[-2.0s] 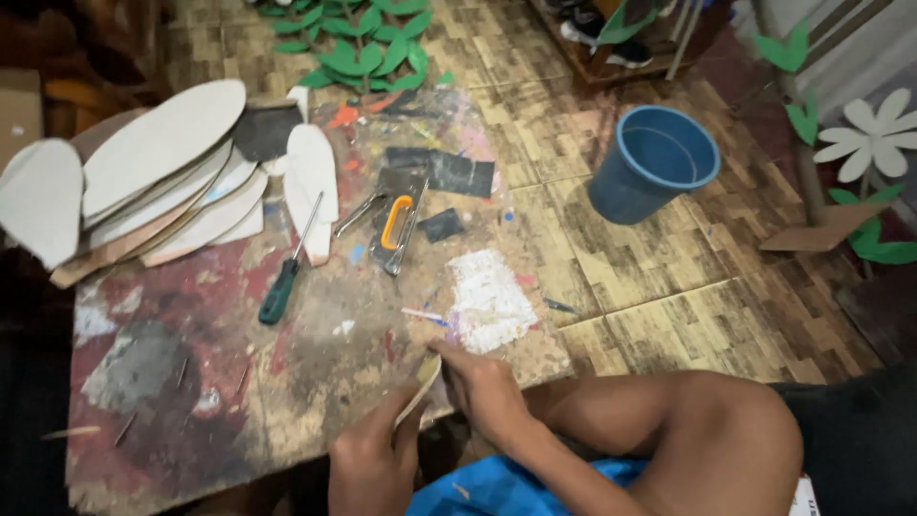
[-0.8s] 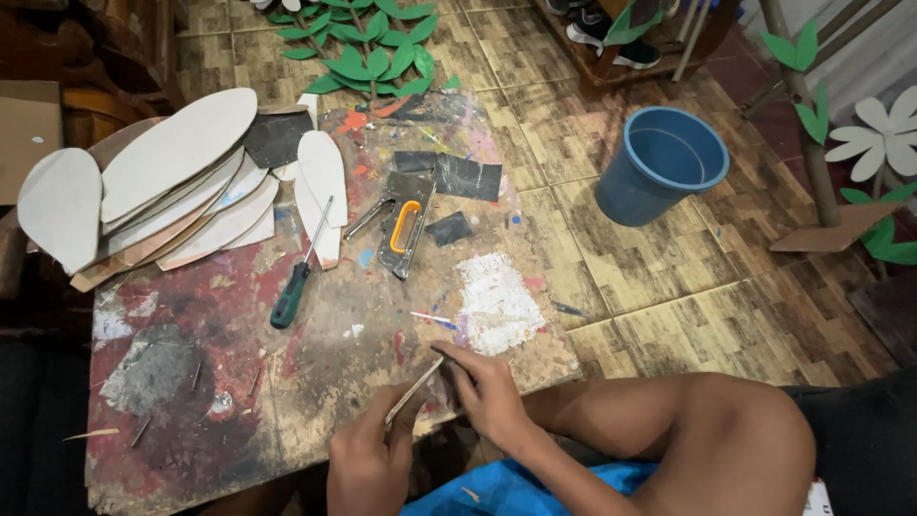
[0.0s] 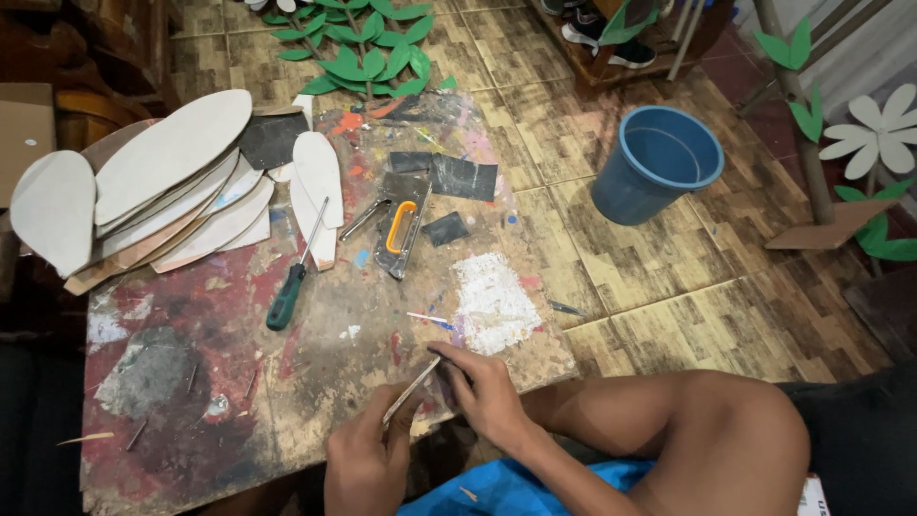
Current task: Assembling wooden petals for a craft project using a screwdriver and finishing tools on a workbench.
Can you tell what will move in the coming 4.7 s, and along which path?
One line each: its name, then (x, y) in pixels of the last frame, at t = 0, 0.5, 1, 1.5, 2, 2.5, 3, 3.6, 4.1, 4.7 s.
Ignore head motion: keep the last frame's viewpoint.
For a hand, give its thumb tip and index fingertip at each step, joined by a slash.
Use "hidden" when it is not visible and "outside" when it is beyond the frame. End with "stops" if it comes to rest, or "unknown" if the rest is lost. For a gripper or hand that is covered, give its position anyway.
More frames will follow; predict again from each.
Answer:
thin wooden petal, white with an olive back: (411, 388) (417, 386) (424, 390) (431, 394) (431, 392) (433, 388) (438, 388) (438, 386) (444, 383) (452, 387)
left hand: (417, 405)/(418, 386) (419, 401)/(423, 385) (432, 401)/(424, 387) (417, 421)/(429, 384) (427, 411)/(433, 390) (427, 405)/(436, 380) (434, 418)/(437, 381) (448, 396)/(436, 382) (445, 392)/(452, 361) (451, 393)/(460, 354)
right hand: (447, 365)/(429, 343) (451, 363)/(433, 343) (461, 374)/(436, 347) (464, 379)/(444, 359) (464, 390)/(443, 363) (464, 393)/(444, 359) (460, 383)/(447, 364) (446, 390)/(435, 356) (461, 386)/(442, 356) (469, 380)/(454, 378)

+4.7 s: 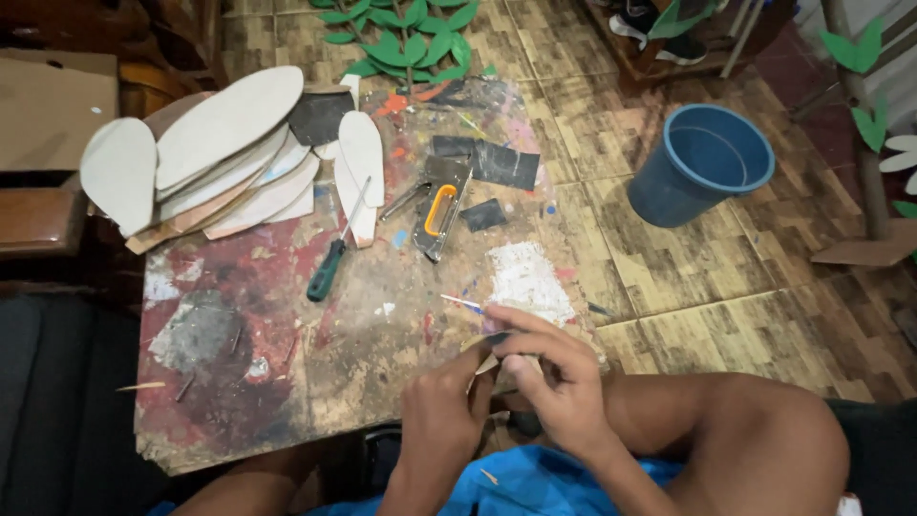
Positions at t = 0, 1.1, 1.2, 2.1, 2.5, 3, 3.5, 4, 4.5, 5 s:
thin wooden petal, white with an olive back: (487, 365) (520, 371) (522, 372) (495, 406) (497, 404) (491, 400) (502, 407) (497, 427) (511, 409) (495, 411)
small dark sandpaper piece: (499, 341) (560, 332) (557, 333) (528, 370) (529, 377) (541, 387) (543, 402) stops
left hand: (486, 371)/(497, 334) (529, 379)/(536, 344) (529, 382)/(528, 383) (513, 406)/(517, 382) (513, 406)/(506, 362) (510, 407)/(517, 379) (522, 415)/(517, 390) (514, 430)/(502, 395) (513, 420)/(509, 394) (507, 413)/(500, 419)
right hand: (511, 356)/(494, 353) (577, 310)/(563, 318) (577, 315)/(561, 319) (542, 384)/(486, 353) (536, 380)/(510, 365) (513, 394)/(505, 369) (541, 394)/(496, 348) (523, 409)/(494, 406) (542, 353)/(507, 385) (523, 371)/(488, 388)

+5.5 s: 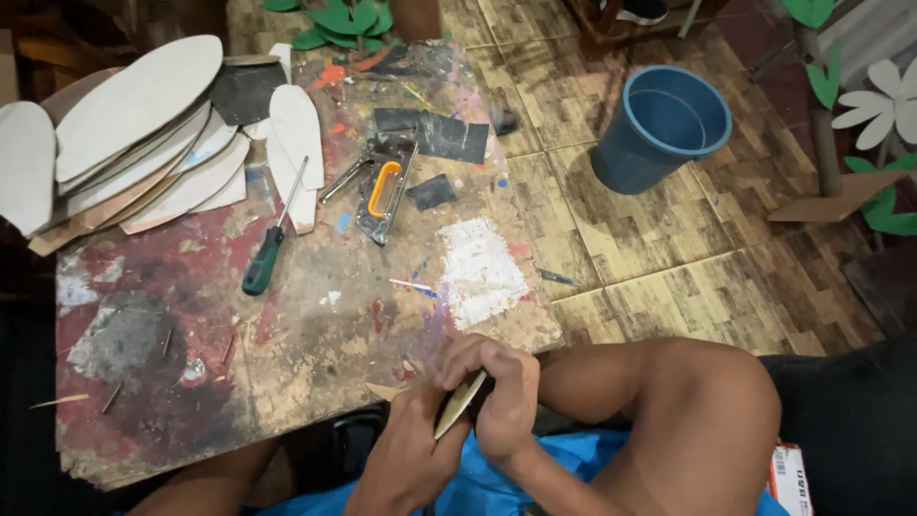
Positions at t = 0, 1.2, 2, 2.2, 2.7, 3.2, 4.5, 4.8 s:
thin wooden petal, white with an olive back: (458, 404) (474, 416) (463, 424) (471, 415) (462, 428) (472, 399) (411, 426) (420, 423)
small dark sandpaper piece: (483, 390) hidden hidden hidden hidden hidden hidden (514, 343)
left hand: (465, 407)/(467, 401) (476, 421)/(473, 394) (471, 426)/(464, 404) (479, 422)/(466, 404) (486, 416)/(475, 414) (478, 420)/(456, 390) (437, 371)/(465, 394) (406, 371)/(453, 432)
right hand: (487, 346)/(450, 390) (486, 344)/(460, 402) (472, 370)/(465, 420) (478, 343)/(471, 403) (461, 361)/(461, 428) (472, 336)/(456, 392) (462, 348)/(447, 350) (474, 334)/(468, 350)

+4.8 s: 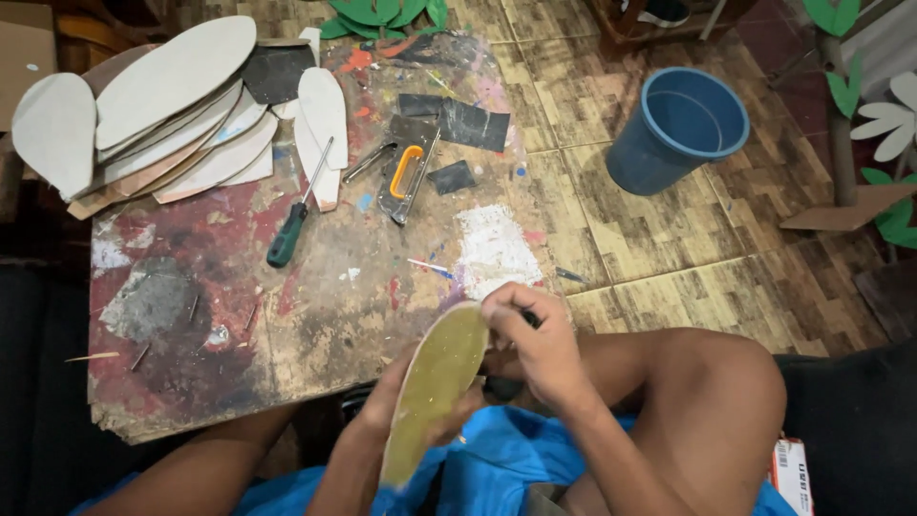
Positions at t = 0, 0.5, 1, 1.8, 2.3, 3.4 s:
thin wooden petal, white with an olive back: (434, 390) (437, 324) (430, 327) (437, 329) stops
small dark sandpaper piece: (527, 318) (520, 319) (519, 321) (516, 325) (513, 326) (505, 331)
left hand: (422, 340)/(465, 401) (459, 381)/(444, 332) (434, 358)/(432, 333) (437, 360)/(438, 336) stops
right hand: (489, 308)/(483, 323) (506, 281)/(496, 296) (505, 286)/(499, 300) (502, 293)/(493, 303) (497, 293)/(490, 306) (486, 298)/(480, 311)

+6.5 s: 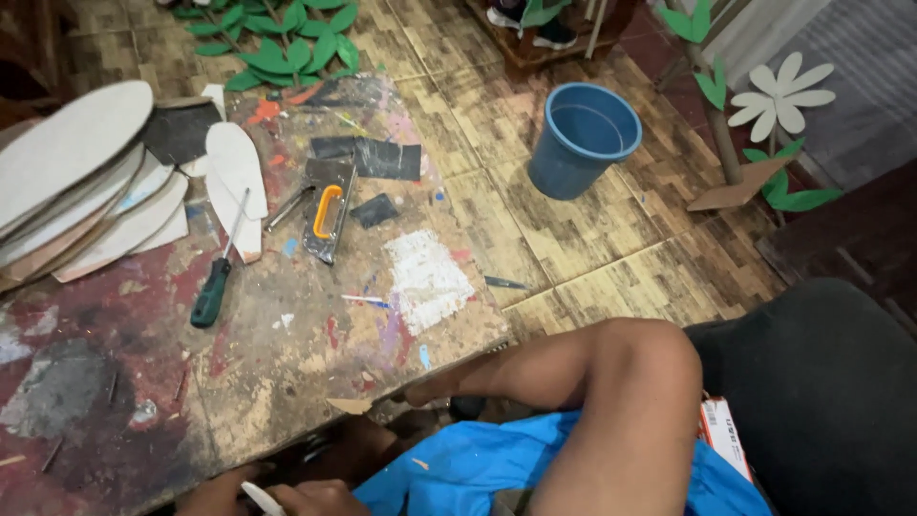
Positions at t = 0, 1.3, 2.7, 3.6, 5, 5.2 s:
thin wooden petal, white with an olive back: (264, 500) (275, 483) (288, 474) (287, 496) (287, 470) (306, 454)
left hand: (259, 507)/(270, 471) (250, 504)/(282, 478) (248, 503)/(276, 469) (261, 484)/(276, 489) (263, 478)/(281, 466) (262, 476)/(281, 470)
right hand: (295, 490)/(289, 467) (277, 495)/(288, 501) (296, 483)/(297, 485) (293, 507)/(292, 509) (298, 476)/(309, 496) (307, 453)/(326, 475)

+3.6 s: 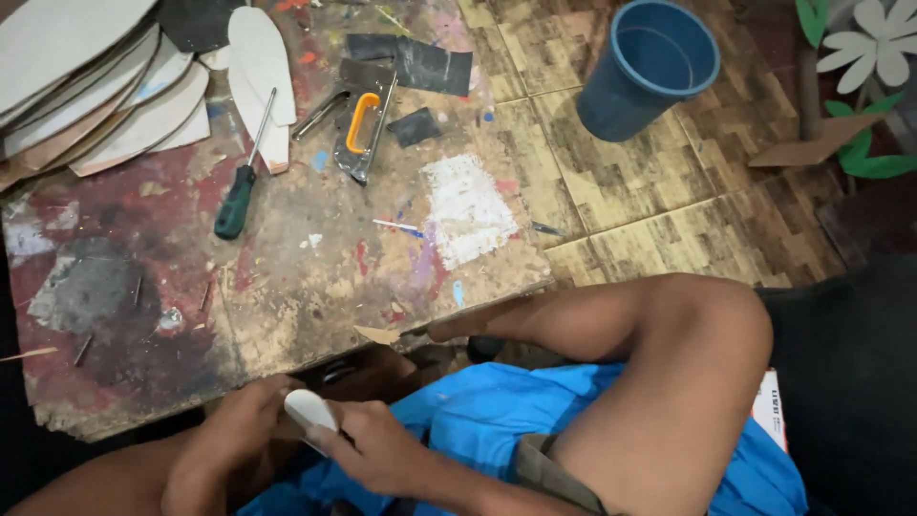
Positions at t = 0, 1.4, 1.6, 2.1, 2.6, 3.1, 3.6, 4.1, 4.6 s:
thin wooden petal, white with an olive back: (309, 414) (309, 389) (329, 376) (332, 378) (320, 393) (340, 390) (329, 399) (324, 401) (343, 383)
left hand: (282, 397)/(296, 403) (284, 391)/(302, 381) (283, 389)/(302, 385) (284, 386)/(306, 383) (284, 388)/(305, 389) (282, 395)/(304, 381) stops
right hand: (315, 426)/(314, 427) (320, 396)/(330, 415) (331, 375)/(349, 399) (334, 391)/(338, 397) (327, 400)/(337, 425) (341, 402)/(343, 380) (337, 409)/(340, 404) (323, 409)/(336, 420) (356, 380)/(366, 408)

